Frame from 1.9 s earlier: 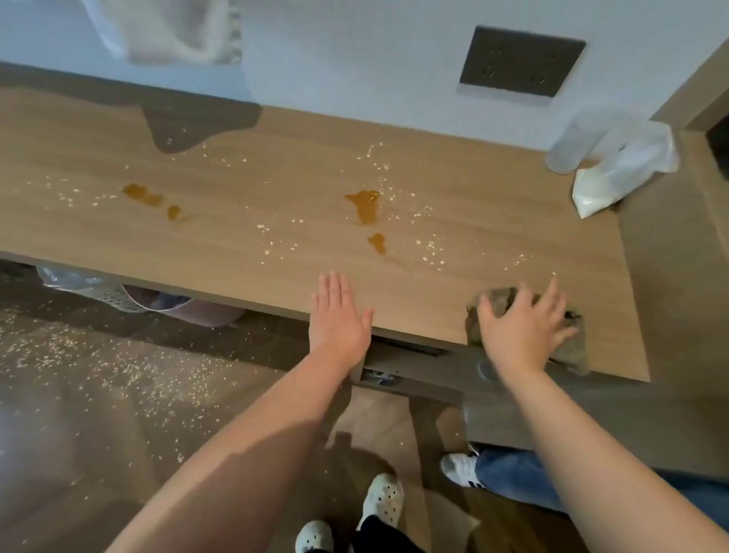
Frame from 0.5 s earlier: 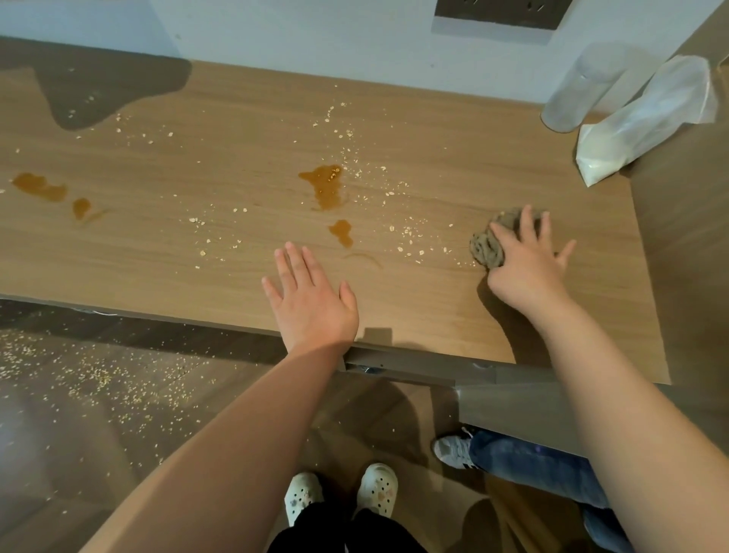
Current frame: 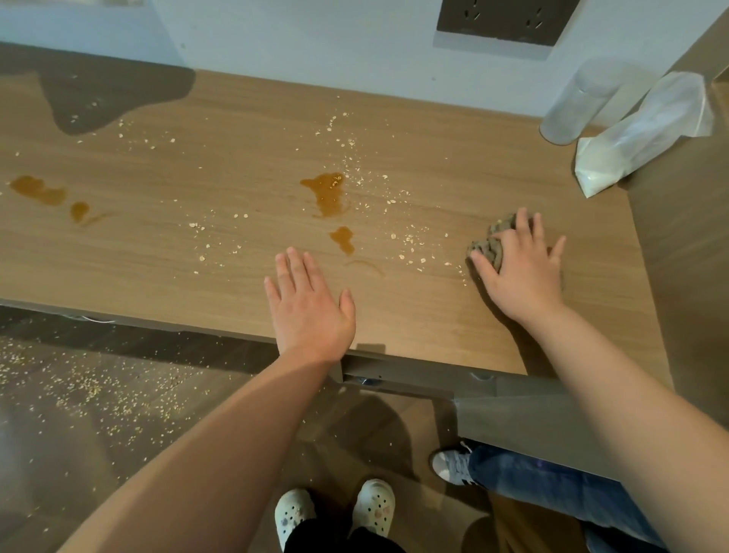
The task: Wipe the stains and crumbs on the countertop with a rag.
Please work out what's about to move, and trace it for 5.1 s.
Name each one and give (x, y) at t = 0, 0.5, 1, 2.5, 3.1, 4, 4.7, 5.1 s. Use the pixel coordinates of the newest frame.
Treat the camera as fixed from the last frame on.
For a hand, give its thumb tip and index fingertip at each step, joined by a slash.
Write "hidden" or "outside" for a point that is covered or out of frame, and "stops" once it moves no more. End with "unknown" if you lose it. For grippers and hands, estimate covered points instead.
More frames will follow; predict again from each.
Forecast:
gray-green rag: (507, 249) (481, 258) (454, 233) (456, 248) (507, 229) (469, 298) (432, 284) (434, 283)
left hand: (341, 284)/(299, 248) (319, 286)/(298, 240) (321, 278)/(295, 230) (320, 277)/(298, 231) (319, 278)/(297, 229) (293, 278)/(288, 226) (212, 257)/(192, 213) (213, 257)/(192, 211)
right hand: (474, 250)/(496, 237) (455, 251)/(481, 217) (426, 233)/(447, 198) (435, 260)/(456, 213) (485, 235)/(498, 204) (434, 279)/(464, 273) (406, 270)/(449, 249) (408, 278)/(446, 248)

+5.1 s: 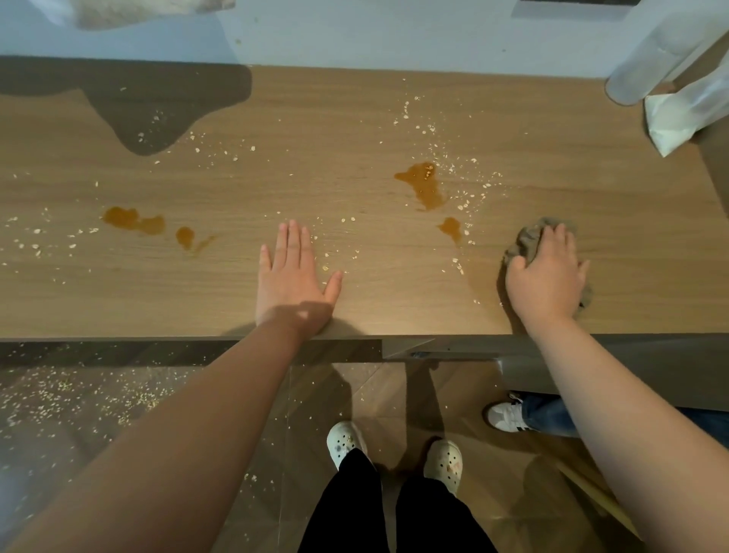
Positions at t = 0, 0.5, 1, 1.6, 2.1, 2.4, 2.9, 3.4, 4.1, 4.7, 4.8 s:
gray-green rag: (546, 260) (529, 283) (517, 272) (532, 209) (562, 176) (520, 148) (476, 131) (522, 127) (505, 190) (529, 164) (554, 165)
left hand: (338, 266)/(299, 221) (337, 266)/(299, 223) (337, 265)/(299, 222) (385, 194)/(355, 158) (391, 191)/(362, 157) (392, 192)/(361, 157) (389, 192)/(363, 155) stops
right hand: (520, 259)/(551, 225) (501, 276)/(538, 245) (491, 261)/(530, 237) (511, 216)/(530, 180) (541, 180)/(559, 147) (497, 153)/(504, 120) (464, 140)/(445, 110) (515, 132)/(495, 107) (481, 195)/(490, 153) (517, 178)/(510, 141) (532, 170)/(546, 138)

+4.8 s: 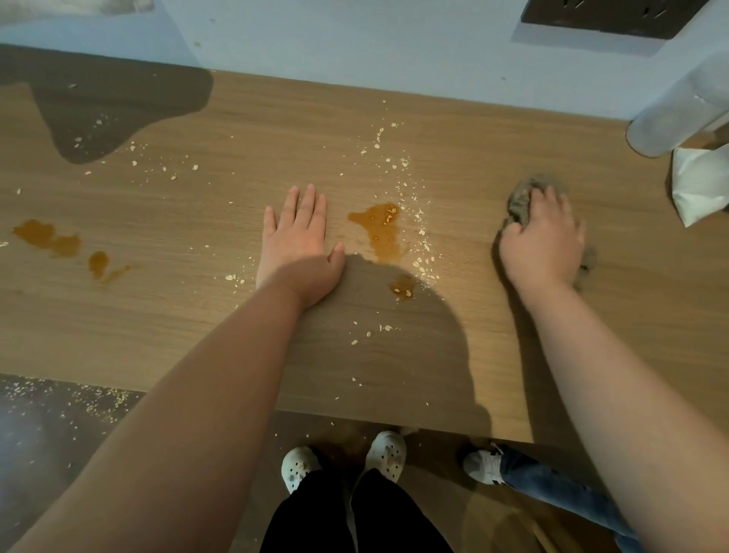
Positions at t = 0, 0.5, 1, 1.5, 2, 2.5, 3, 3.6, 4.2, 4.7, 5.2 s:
gray-green rag: (544, 222) (483, 256) (453, 267) (440, 255) (475, 319) (474, 360) (455, 324) (471, 243) (419, 186) (431, 131) (371, 169)
left hand: (337, 236)/(316, 188) (336, 235)/(318, 186) (255, 272)/(254, 221) (233, 287)/(221, 239) (236, 290)/(225, 240) (233, 289)/(224, 241) (230, 285)/(211, 234) (244, 260)/(229, 212) (244, 261)/(230, 212) (237, 254)/(218, 207) (236, 255)/(218, 209)
right hand: (517, 225)/(540, 189) (449, 262)/(473, 215) (420, 273)/(442, 226) (417, 263)/(419, 216) (438, 318)/(479, 283) (440, 355)/(485, 324) (426, 313)/(478, 286) (448, 236)/(478, 205) (392, 188)/(404, 151) (411, 130)/(419, 101) (377, 175)/(347, 156)

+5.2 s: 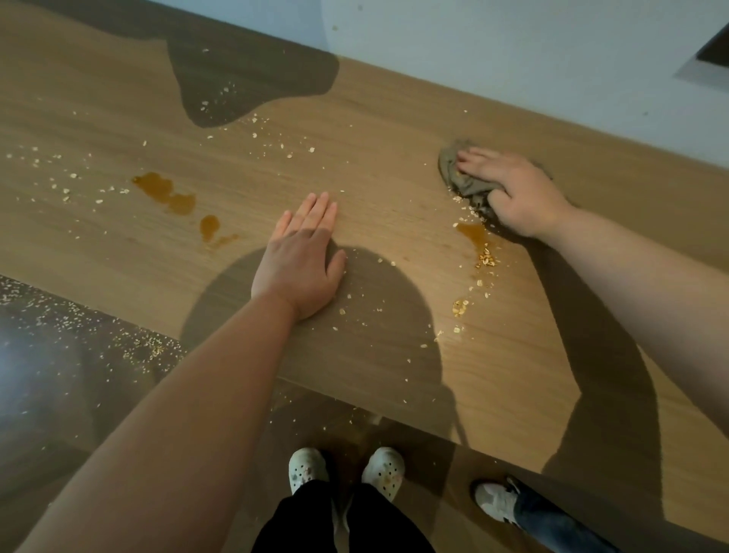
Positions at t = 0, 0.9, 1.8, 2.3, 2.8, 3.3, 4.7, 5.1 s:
gray-green rag: (485, 182) (506, 225) (566, 229) (528, 266) (480, 271) (496, 306) (473, 292) (534, 314)
left hand: (339, 244)/(329, 194) (339, 244)/(329, 195) (340, 245)/(330, 192) (320, 267)/(320, 212) (288, 285)/(288, 230) stops
right hand: (493, 189)/(460, 164) (491, 225)/(486, 185) (551, 227)/(558, 192) (509, 269)/(514, 226) (456, 274)/(462, 227) (481, 313)/(487, 266) (458, 283)/(477, 247) (535, 265)/(530, 284)

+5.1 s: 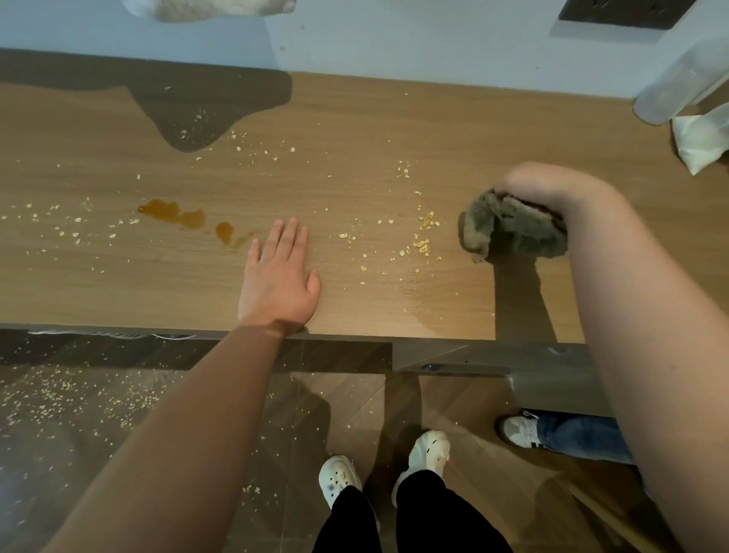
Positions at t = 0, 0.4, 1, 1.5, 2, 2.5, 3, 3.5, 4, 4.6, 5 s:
gray-green rag: (510, 226) (497, 224) (523, 227) (453, 296) (487, 237) (515, 238) (540, 254) (492, 219) (536, 186) (485, 199) (481, 219)
right hand: (500, 188)/(500, 205) (459, 213)/(482, 184) (493, 213)/(509, 190) (415, 283)/(443, 250) (461, 249)/(463, 223) (483, 229)/(530, 211) (507, 241)/(559, 229) (474, 237)/(493, 182) (517, 179)/(538, 167) (469, 203)/(481, 191) (468, 227)/(479, 210)

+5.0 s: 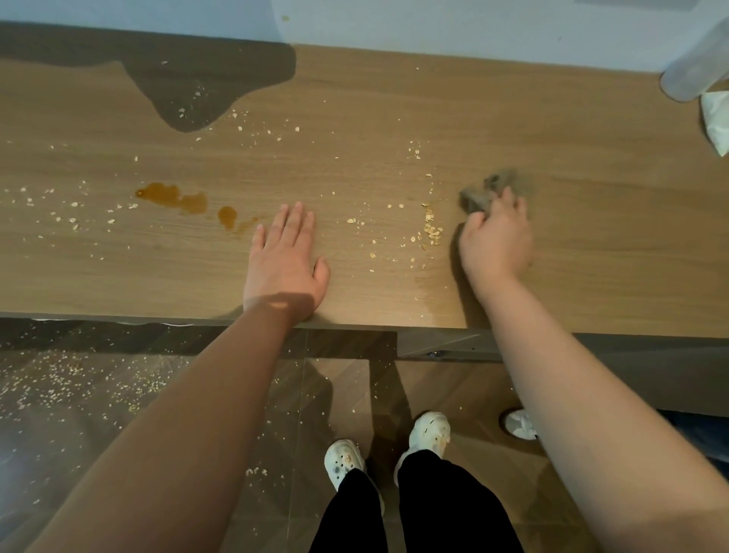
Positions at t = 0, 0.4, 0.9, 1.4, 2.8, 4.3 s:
gray-green rag: (497, 203) (523, 228) (501, 229) (486, 184) (416, 82) (524, 164)
left hand: (320, 249)/(306, 202) (321, 250)/(305, 205) (321, 251)/(307, 205) (319, 244)/(304, 201) (330, 215)/(314, 178) (326, 219)/(312, 173)
right hand: (483, 212)/(494, 193) (512, 240)/(523, 220) (487, 239)/(505, 219) (479, 192)/(493, 174) (417, 82)/(409, 73) (518, 179)/(525, 164)

